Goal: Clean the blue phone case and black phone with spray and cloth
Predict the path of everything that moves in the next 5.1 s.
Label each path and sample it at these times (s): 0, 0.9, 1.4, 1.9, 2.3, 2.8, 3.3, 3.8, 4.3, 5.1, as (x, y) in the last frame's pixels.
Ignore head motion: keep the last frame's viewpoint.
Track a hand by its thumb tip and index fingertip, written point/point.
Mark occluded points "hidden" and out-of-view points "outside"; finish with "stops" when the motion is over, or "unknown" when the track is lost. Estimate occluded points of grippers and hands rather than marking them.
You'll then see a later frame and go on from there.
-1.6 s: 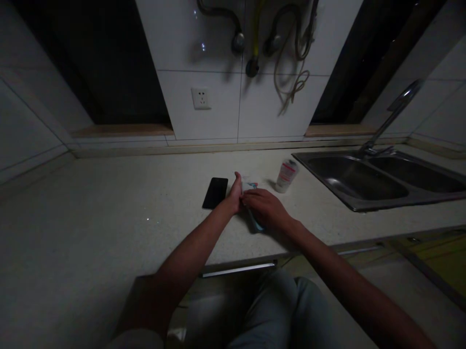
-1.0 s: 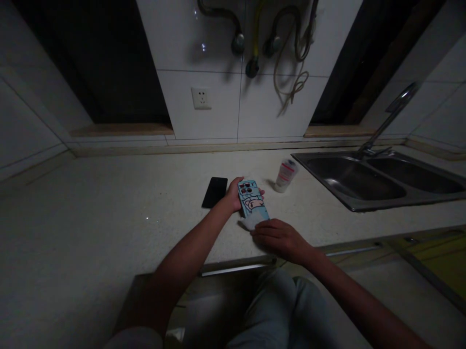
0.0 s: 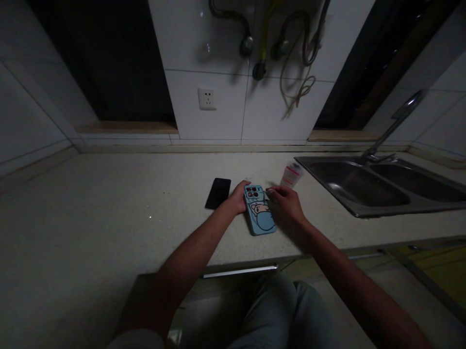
blue phone case: (259, 209) (264, 205) (266, 203) (274, 204) stops
black phone with white back: (218, 193) (218, 193) (218, 193) (225, 195) (228, 198) (234, 188) (241, 191) (243, 196) (243, 193) (251, 197)
small grey cloth: (271, 197) (266, 203) (272, 203) (272, 204) (267, 195) (261, 194) (260, 194) (260, 194) (261, 193) (249, 181)
right hand: (268, 190)/(268, 192) (263, 194)/(260, 198) (267, 199)/(267, 206) (270, 197)/(269, 199) (263, 181)/(261, 184) (259, 183)/(258, 187) (260, 182)/(257, 187) (260, 183)/(256, 186) (261, 181)/(258, 185) (258, 185)/(251, 178)

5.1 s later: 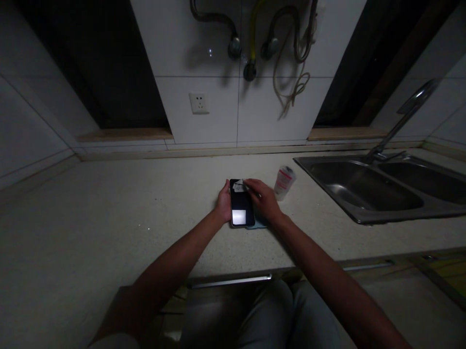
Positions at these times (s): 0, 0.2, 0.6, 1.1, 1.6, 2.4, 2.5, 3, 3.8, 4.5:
black phone with white back: (242, 204) (241, 204) (240, 203) (244, 208) (237, 196) (243, 205) (244, 206) (245, 210) (233, 195) (242, 202)
small grey cloth: (240, 186) (235, 190) (236, 192) (235, 186) (229, 217) (242, 183) (244, 184) (233, 184) (230, 212) (241, 187)
left hand: (230, 179)/(248, 185) (230, 180)/(244, 186) (230, 181)/(246, 185) (231, 180)/(248, 184) (225, 179)/(244, 179) (227, 180)/(249, 183) (229, 179)/(251, 184) (227, 179)/(249, 183) (219, 178)/(238, 178) (227, 177)/(246, 180)
right hand: (249, 190)/(242, 183) (241, 198)/(232, 193) (243, 195)/(240, 192) (237, 197)/(234, 187) (232, 218)/(240, 220) (246, 190)/(245, 181) (246, 190)/(245, 179) (238, 192)/(232, 185) (237, 219)/(235, 215) (247, 192)/(248, 192)

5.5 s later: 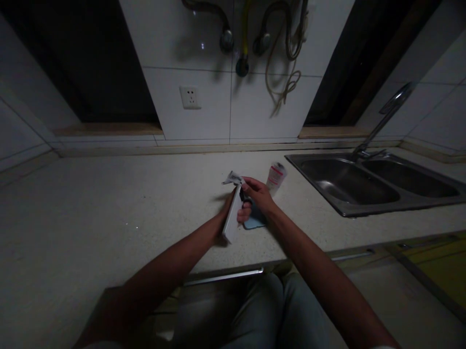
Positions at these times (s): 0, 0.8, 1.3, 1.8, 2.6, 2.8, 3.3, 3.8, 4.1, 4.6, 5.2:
black phone with white back: (233, 212) (236, 203) (237, 203) (237, 202) (236, 201) (234, 200) (238, 200) (231, 193) (226, 192) (223, 191) (220, 190)
small grey cloth: (233, 178) (245, 175) (230, 184) (229, 189) (231, 196) (229, 201) (240, 183) (228, 219) (231, 207) (225, 205) (229, 200)
left hand: (242, 185)/(245, 202) (242, 184)/(253, 192) (233, 183)/(244, 185) (231, 180)/(247, 184) (227, 181)/(241, 183) (225, 180)/(240, 182) (228, 180)/(247, 183) (220, 178)/(241, 179) (215, 179)/(234, 177) (212, 179)/(229, 176) (207, 181)/(225, 175)
right hand: (243, 185)/(238, 180) (252, 176)/(251, 185) (237, 194)/(232, 189) (237, 193)/(232, 191) (242, 199)/(231, 201) (241, 199)/(230, 201) (251, 188)/(241, 182) (237, 209)/(225, 212) (242, 202)/(230, 202) (232, 204)/(227, 202) (234, 204)/(229, 201)

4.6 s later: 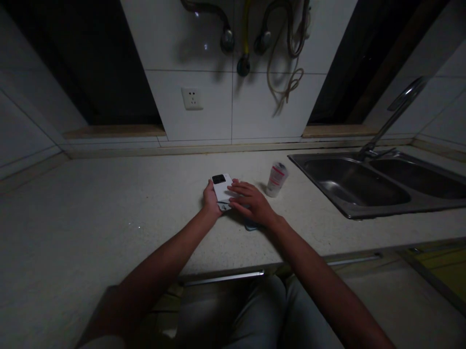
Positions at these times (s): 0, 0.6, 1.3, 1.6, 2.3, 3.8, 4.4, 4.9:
blue phone case: (252, 225) (252, 225) (252, 225) (252, 225) (252, 225) (241, 211) (237, 213) (234, 216)
black phone with white back: (224, 191) (221, 190) (220, 191) (226, 193) (224, 196) (230, 204) (228, 201) (232, 203)
small grey cloth: (225, 206) (228, 200) (231, 202) (247, 192) (255, 190) hidden hidden hidden
left hand: (213, 180)/(230, 176) (208, 181)/(226, 175) (206, 178)/(222, 177) (218, 176)/(230, 178) (230, 179)/(231, 187) (241, 193)/(226, 183) (230, 185)/(229, 185) (230, 185)/(226, 181)
right hand: (232, 205)/(227, 203) (234, 204)/(230, 202) (237, 204)/(233, 204) (252, 191)/(247, 189) (257, 191)/(257, 182) (246, 194)/(246, 190) (240, 194)/(246, 188) (240, 194)/(240, 192)

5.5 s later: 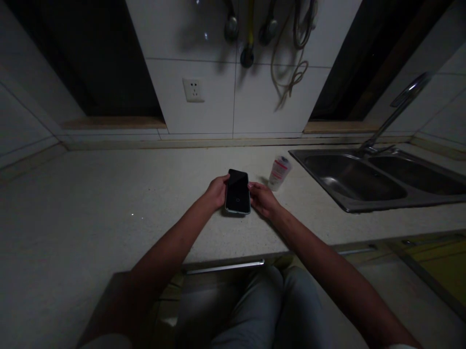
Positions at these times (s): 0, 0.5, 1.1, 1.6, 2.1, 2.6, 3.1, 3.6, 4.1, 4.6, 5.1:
blue phone case: (237, 202) (238, 199) (235, 194) (234, 192) (238, 191) (237, 199) (236, 201) (235, 204) (235, 204) (236, 204) (238, 195)
black phone with white back: (237, 192) (237, 191) (235, 189) (234, 188) (238, 186) (237, 196) (236, 197) (235, 201) (235, 201) (236, 202) (238, 193)
left hand: (231, 175)/(238, 176) (229, 175)/(231, 177) (224, 174)/(227, 176) (222, 175)/(223, 173) (230, 174)/(229, 171) (232, 183)/(233, 178) (233, 183)/(229, 186) (222, 186)/(215, 189) (220, 187)/(215, 188) (234, 184)/(224, 192) (242, 187)/(242, 185)
right hand: (245, 187)/(247, 185) (240, 189)/(241, 182) (236, 199)/(234, 195) (235, 200)/(238, 192) (237, 200)/(240, 189) (245, 187)/(248, 199) (244, 191)/(247, 198) (251, 189)/(252, 196) (256, 190)/(258, 196) (244, 194)/(246, 197) (243, 192)/(241, 191)

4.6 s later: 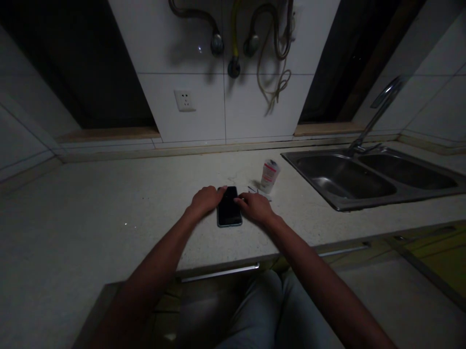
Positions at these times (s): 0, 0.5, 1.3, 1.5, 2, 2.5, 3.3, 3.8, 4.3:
blue phone case: (229, 208) (231, 199) (228, 199) (229, 198) (227, 197) (225, 195) (225, 192) (227, 196) (227, 195)
black phone with white back: (229, 207) (231, 198) (228, 196) (228, 195) (227, 194) (225, 192) (223, 192) (227, 194) (227, 193)
left hand: (227, 189)/(217, 197) (234, 191)/(234, 189) (219, 175)/(235, 185) (219, 176)/(234, 184) (216, 175)/(233, 183) (212, 176)/(227, 184) (213, 178)/(226, 183) (220, 174)/(225, 185) (216, 173)/(224, 185)
right hand: (237, 198)/(240, 201) (235, 196)/(235, 195) (242, 185)/(241, 186) (241, 187)/(240, 187) (239, 188)/(238, 188) (233, 195)/(235, 199) (235, 196)/(234, 205) (236, 195)/(236, 204) (239, 192)/(239, 204)

